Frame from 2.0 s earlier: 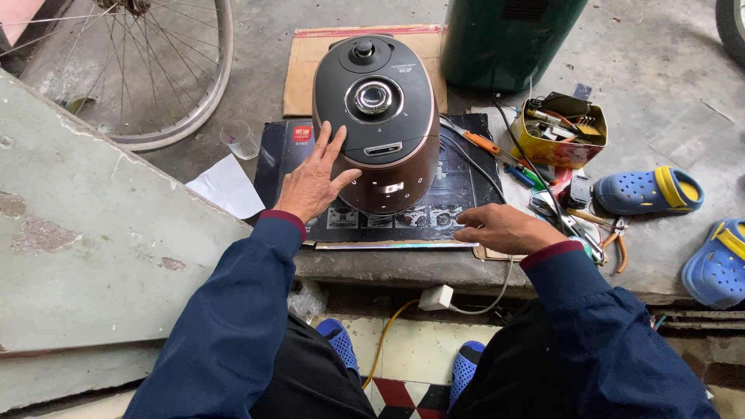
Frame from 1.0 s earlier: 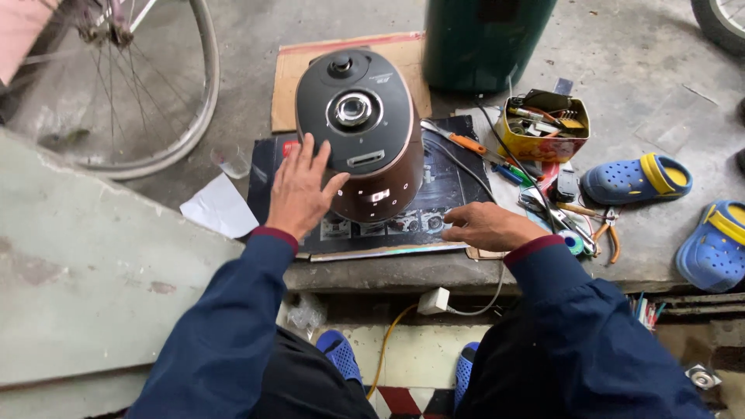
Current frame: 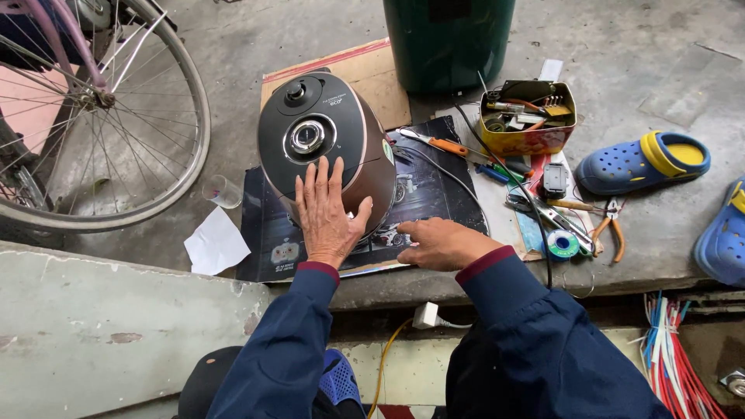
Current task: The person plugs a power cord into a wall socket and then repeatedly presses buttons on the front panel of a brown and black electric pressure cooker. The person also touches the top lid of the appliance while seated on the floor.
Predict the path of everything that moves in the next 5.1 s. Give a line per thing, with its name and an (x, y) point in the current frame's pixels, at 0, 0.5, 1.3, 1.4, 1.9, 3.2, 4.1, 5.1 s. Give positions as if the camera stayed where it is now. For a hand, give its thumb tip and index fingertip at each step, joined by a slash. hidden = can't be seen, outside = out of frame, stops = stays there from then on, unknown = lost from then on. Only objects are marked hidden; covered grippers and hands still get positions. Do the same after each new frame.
left hand: (368, 202)/(340, 160) (369, 203)/(341, 160) (275, 202)/(274, 185) (284, 218)/(284, 200) (292, 234)/(281, 192) (325, 147)/(317, 121) (332, 131)/(294, 125) (328, 138)/(292, 130)
right hand: (403, 256)/(402, 244) (404, 258)/(400, 246) (393, 260)/(395, 246) (392, 263)/(395, 247) (383, 266)/(391, 249) (373, 267)/(379, 252) (382, 259)/(383, 246) (355, 249)/(364, 235)

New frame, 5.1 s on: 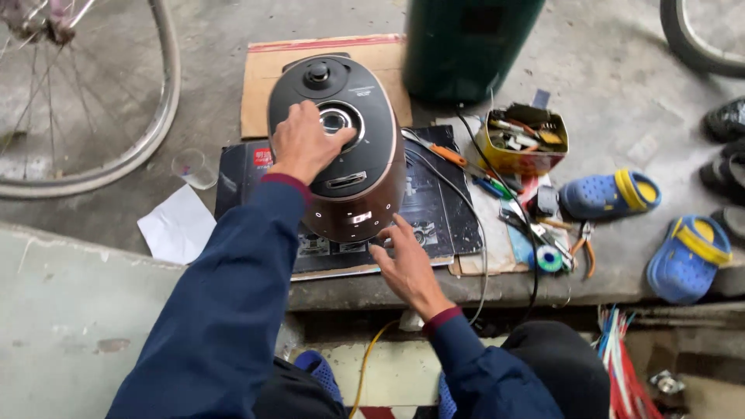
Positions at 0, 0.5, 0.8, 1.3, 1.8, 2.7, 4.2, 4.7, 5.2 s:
left hand: (355, 134)/(313, 119) (346, 141)/(316, 117) (345, 142)/(316, 118) (346, 143)/(315, 119) (347, 141)/(315, 120) (333, 145)/(324, 107) (315, 245)/(303, 173) (306, 240)/(301, 172) (297, 240)/(300, 171)
right hand: (373, 253)/(380, 240) (377, 252)/(373, 237) (372, 250)/(368, 237) (377, 256)/(373, 241) (376, 255)/(371, 239) (376, 271)/(371, 256) (349, 270)/(349, 249) (363, 264)/(361, 246) (368, 264)/(368, 247)

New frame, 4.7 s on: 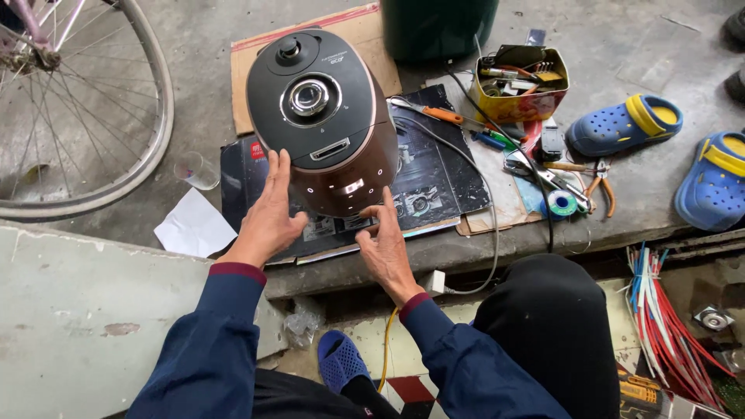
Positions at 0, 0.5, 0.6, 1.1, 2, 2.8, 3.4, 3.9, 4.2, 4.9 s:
left hand: (302, 219)/(285, 151) (292, 220)/(284, 151) (292, 220)/(284, 151) (293, 222)/(285, 151) (295, 220)/(284, 152) (294, 221)/(285, 153) (295, 220)/(285, 152) (297, 220)/(285, 153) (299, 216)/(285, 152) (317, 224)/(282, 152)
right hand: (365, 237)/(360, 218) (369, 235)/(367, 218) (370, 236)/(366, 219) (371, 231)/(366, 213) (380, 217)/(375, 202) (377, 230)/(372, 217) (379, 229)/(374, 216) (376, 230)/(370, 217) (379, 240)/(371, 226) (440, 198)/(436, 185)

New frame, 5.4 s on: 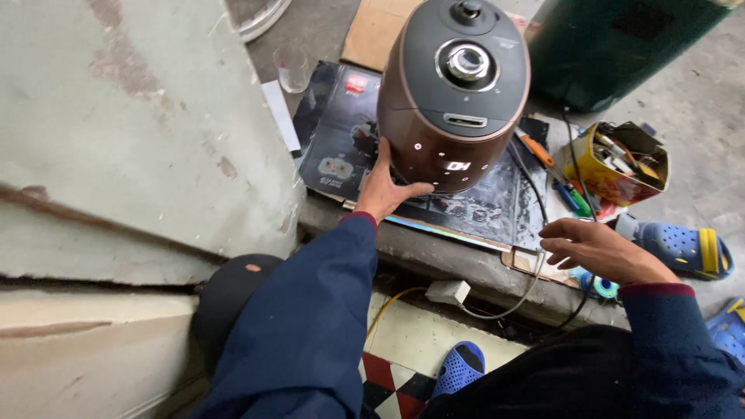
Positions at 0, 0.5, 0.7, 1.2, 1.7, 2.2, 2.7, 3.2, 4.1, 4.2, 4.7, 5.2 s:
left hand: (430, 187)/(384, 134) (426, 176)/(384, 136) (426, 173)/(384, 137) (419, 165)/(384, 138) (410, 156)/(384, 140) (427, 174)/(384, 140) (444, 185)/(384, 142) (443, 186)/(385, 142) (472, 184)/(394, 152) stops
right hand: (542, 243)/(536, 242) (523, 246)/(519, 244) (519, 245)/(517, 243) (521, 247)/(517, 244) (519, 246)/(516, 243) (521, 246)/(518, 246) (523, 245)/(518, 238) (523, 244)/(521, 239) (537, 250)/(529, 242) stops

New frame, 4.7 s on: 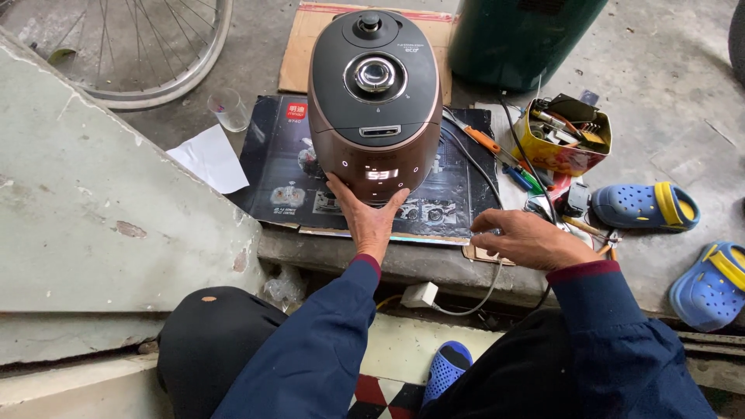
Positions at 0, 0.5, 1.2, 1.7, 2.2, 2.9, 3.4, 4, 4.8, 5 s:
left hand: (408, 190)/(329, 172) (405, 188)/(329, 173) (392, 189)/(328, 173) (393, 189)/(327, 173) (395, 191)/(327, 172) (393, 191)/(327, 173) (394, 189)/(329, 173) (392, 188)/(327, 173) (376, 190)/(329, 173) (377, 189)/(328, 174)

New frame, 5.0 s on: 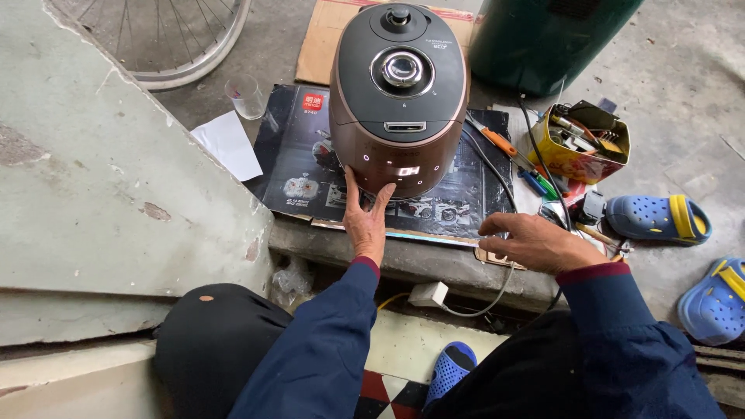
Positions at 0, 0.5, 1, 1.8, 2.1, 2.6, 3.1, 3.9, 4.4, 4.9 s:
left hand: (395, 185)/(345, 167) (394, 185)/(345, 165) (384, 182)/(344, 170) (375, 216)/(378, 219) (404, 228)/(406, 227) (331, 36)/(335, 16) (324, 213)/(324, 195) (304, 203)/(310, 194) (308, 206)/(308, 189) (309, 207)/(308, 190)
right hand: (480, 244)/(479, 237) (483, 243)/(480, 237) (485, 244)/(482, 237) (482, 242)/(481, 236) (475, 242)/(473, 233) (460, 230)/(456, 227) (455, 230)/(453, 222) stops

